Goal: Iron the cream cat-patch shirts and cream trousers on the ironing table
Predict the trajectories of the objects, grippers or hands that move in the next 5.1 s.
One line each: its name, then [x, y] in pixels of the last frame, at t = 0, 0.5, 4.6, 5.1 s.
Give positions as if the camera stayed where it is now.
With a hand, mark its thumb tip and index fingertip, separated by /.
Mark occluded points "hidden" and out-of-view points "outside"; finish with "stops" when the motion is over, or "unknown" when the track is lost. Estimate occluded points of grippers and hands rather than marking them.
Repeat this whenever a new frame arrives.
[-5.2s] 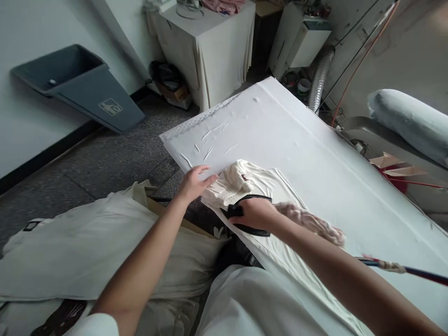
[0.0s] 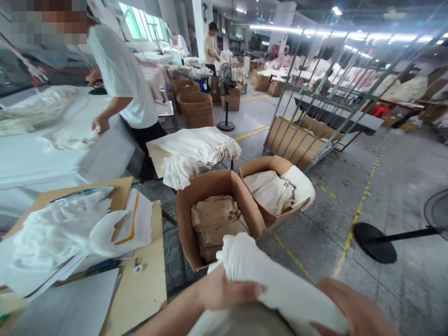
cream trousers: [270, 285] [225, 191] hidden hidden
left hand: [262, 295]/[270, 284] [203, 165]/[206, 171] unknown

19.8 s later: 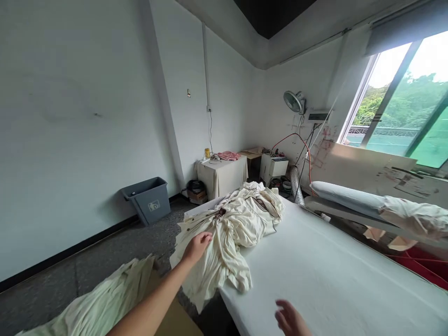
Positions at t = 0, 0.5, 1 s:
left hand: [214, 237]/[213, 237] [218, 222]/[219, 207] [220, 213]/[222, 212]

